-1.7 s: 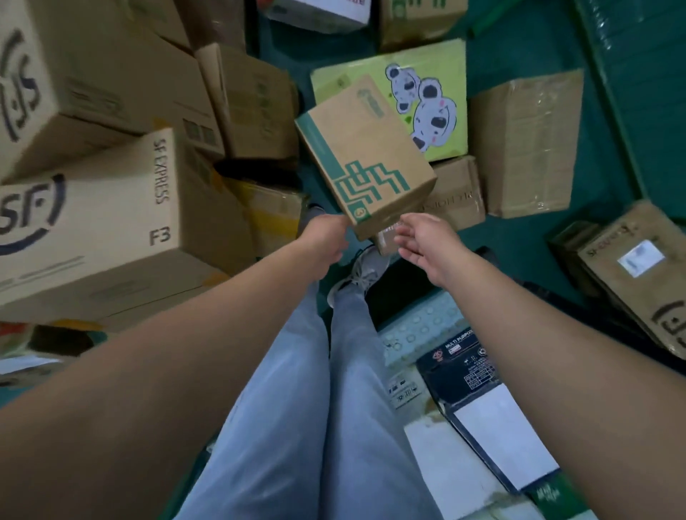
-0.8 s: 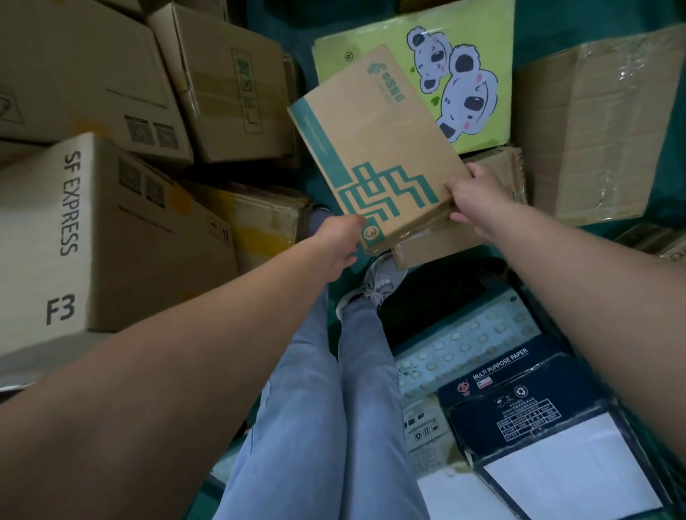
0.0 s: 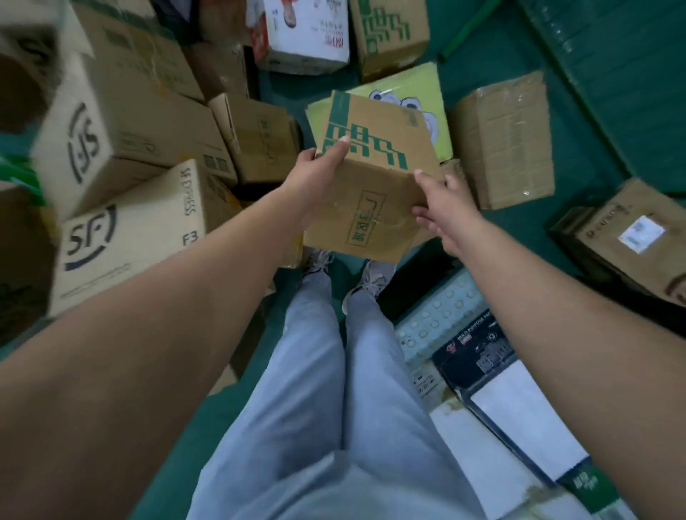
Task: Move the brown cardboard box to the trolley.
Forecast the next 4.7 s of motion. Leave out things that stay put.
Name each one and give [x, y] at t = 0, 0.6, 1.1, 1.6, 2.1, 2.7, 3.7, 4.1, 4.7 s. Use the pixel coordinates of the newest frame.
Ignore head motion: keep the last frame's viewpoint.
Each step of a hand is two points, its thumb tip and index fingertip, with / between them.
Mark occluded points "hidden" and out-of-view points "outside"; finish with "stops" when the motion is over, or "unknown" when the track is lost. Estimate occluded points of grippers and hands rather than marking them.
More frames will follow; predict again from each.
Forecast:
brown box with green line pattern: [370, 177] [504, 302] [525, 480] outside outside outside outside outside outside
left hand: [347, 138]/[324, 156] [601, 239]/[479, 215] outside/[615, 442] outside outside outside outside outside outside
right hand: [416, 168]/[424, 176] outside outside outside outside outside outside outside outside

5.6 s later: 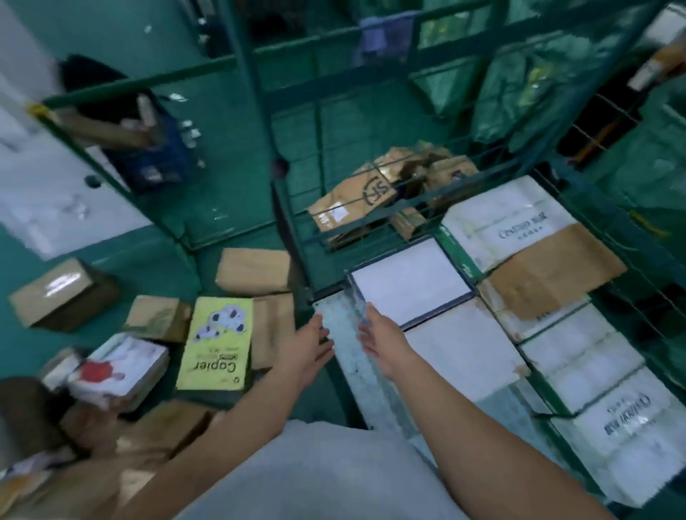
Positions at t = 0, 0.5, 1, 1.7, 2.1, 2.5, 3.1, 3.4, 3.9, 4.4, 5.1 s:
left hand: [322, 313]/[329, 325] [164, 371]/[179, 371] [53, 509]/[75, 499] outside outside outside outside outside outside outside outside
right hand: [365, 305]/[357, 318] [197, 352]/[201, 362] [77, 458]/[87, 463] outside outside outside outside outside outside outside outside

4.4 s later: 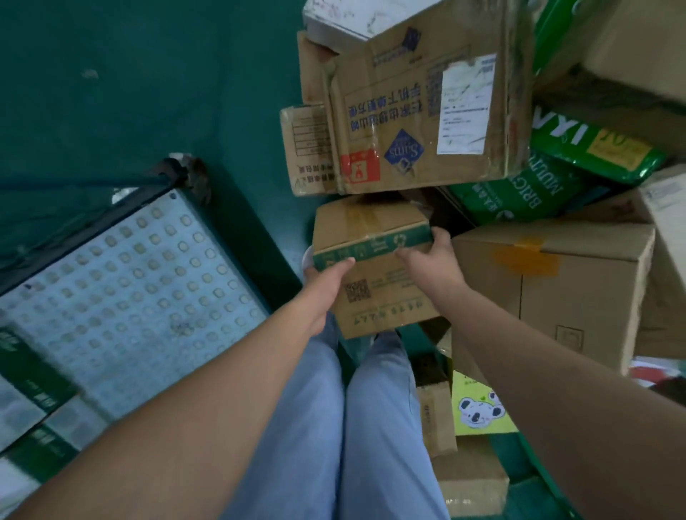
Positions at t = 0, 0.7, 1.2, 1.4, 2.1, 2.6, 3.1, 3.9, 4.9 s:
brown box with green stripe and QR code: [375, 265] [325, 348] outside outside outside outside outside outside outside
left hand: [351, 263]/[330, 267] [269, 407]/[243, 407] outside outside outside outside outside outside outside
right hand: [398, 247]/[426, 229] [347, 362]/[382, 298] outside outside outside outside outside outside outside

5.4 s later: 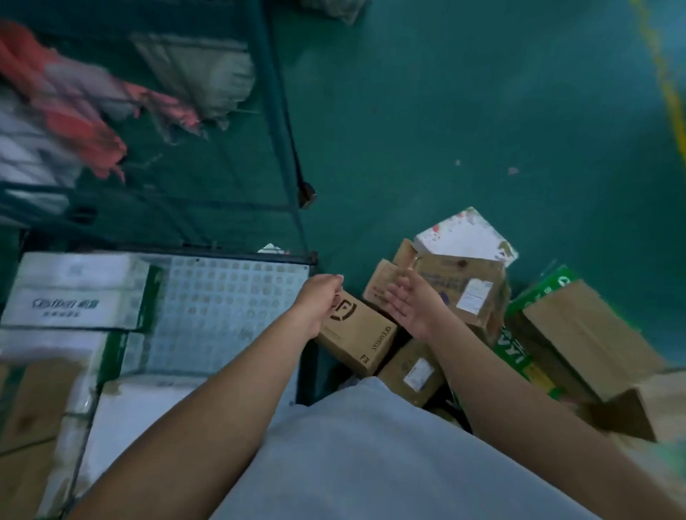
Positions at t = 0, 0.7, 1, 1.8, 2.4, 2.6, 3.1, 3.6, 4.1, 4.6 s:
SF Express box with orange tape: [355, 332] [355, 332] [355, 332] [363, 321] [350, 321] [354, 313] [348, 315] [342, 304] [273, 298] [206, 317]
left hand: [339, 279]/[339, 285] [426, 260]/[424, 264] [401, 278]/[400, 282] [333, 322]/[325, 313] [331, 303]/[331, 288] [327, 298]/[322, 287] [317, 295]/[304, 302] [307, 286]/[294, 298] [224, 295]/[213, 309] [154, 321]/[149, 328]
right hand: [403, 271]/[391, 283] [485, 295]/[471, 298] [451, 308]/[443, 310] [376, 352]/[380, 357] [379, 329]/[385, 322] [369, 316]/[379, 314] [365, 306]/[382, 312] [360, 293]/[378, 298] [284, 288]/[303, 289] [220, 318]/[241, 317]

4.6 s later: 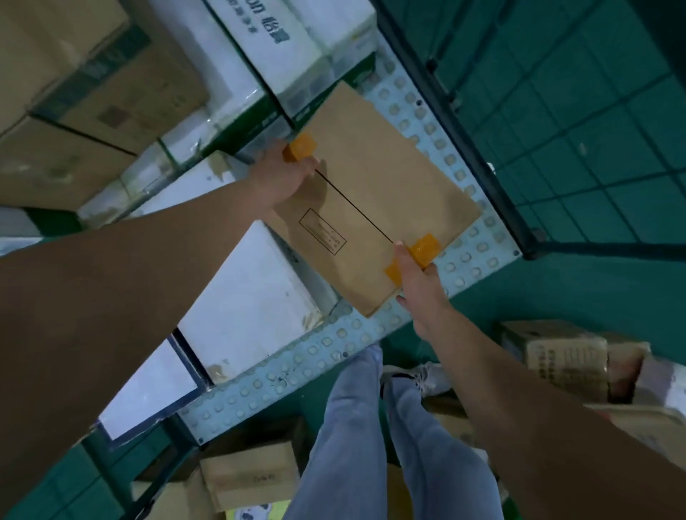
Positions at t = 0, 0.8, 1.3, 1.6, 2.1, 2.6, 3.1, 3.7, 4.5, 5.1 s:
SF Express box with orange tape: [367, 198] [312, 166] [304, 169] [299, 161] [287, 162] stops
left hand: [322, 156]/[305, 153] [284, 207]/[274, 175] [277, 207]/[268, 176] [317, 231]/[307, 203] [586, 391]/[535, 325] outside outside outside outside outside
right hand: [398, 242]/[411, 255] [373, 193]/[400, 176] [351, 193]/[377, 171] [358, 209]/[392, 181] [654, 404]/[636, 358] outside outside outside outside outside

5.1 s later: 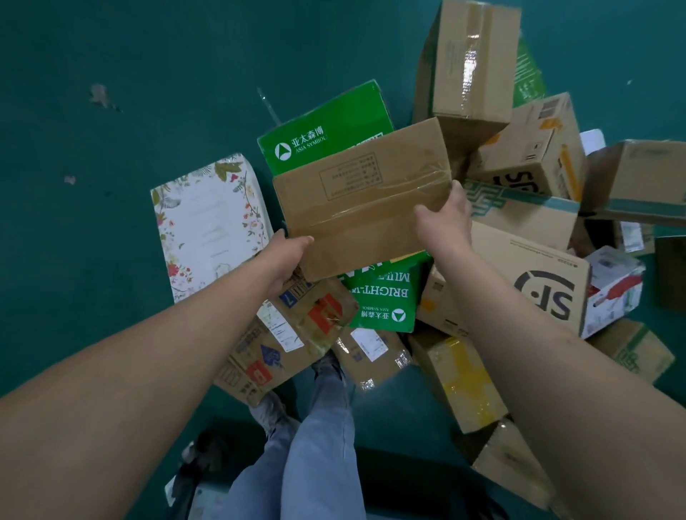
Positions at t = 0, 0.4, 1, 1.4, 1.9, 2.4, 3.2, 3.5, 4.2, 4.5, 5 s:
long brown box with clear tape: [364, 199] [365, 197] [192, 313] outside outside outside outside outside outside outside outside
left hand: [311, 238]/[288, 234] [315, 231]/[299, 229] [60, 403]/[42, 399] outside outside outside outside outside outside outside outside
right hand: [423, 206]/[461, 182] [408, 185]/[455, 170] [267, 284]/[333, 243] outside/[149, 514] outside outside outside outside outside outside outside

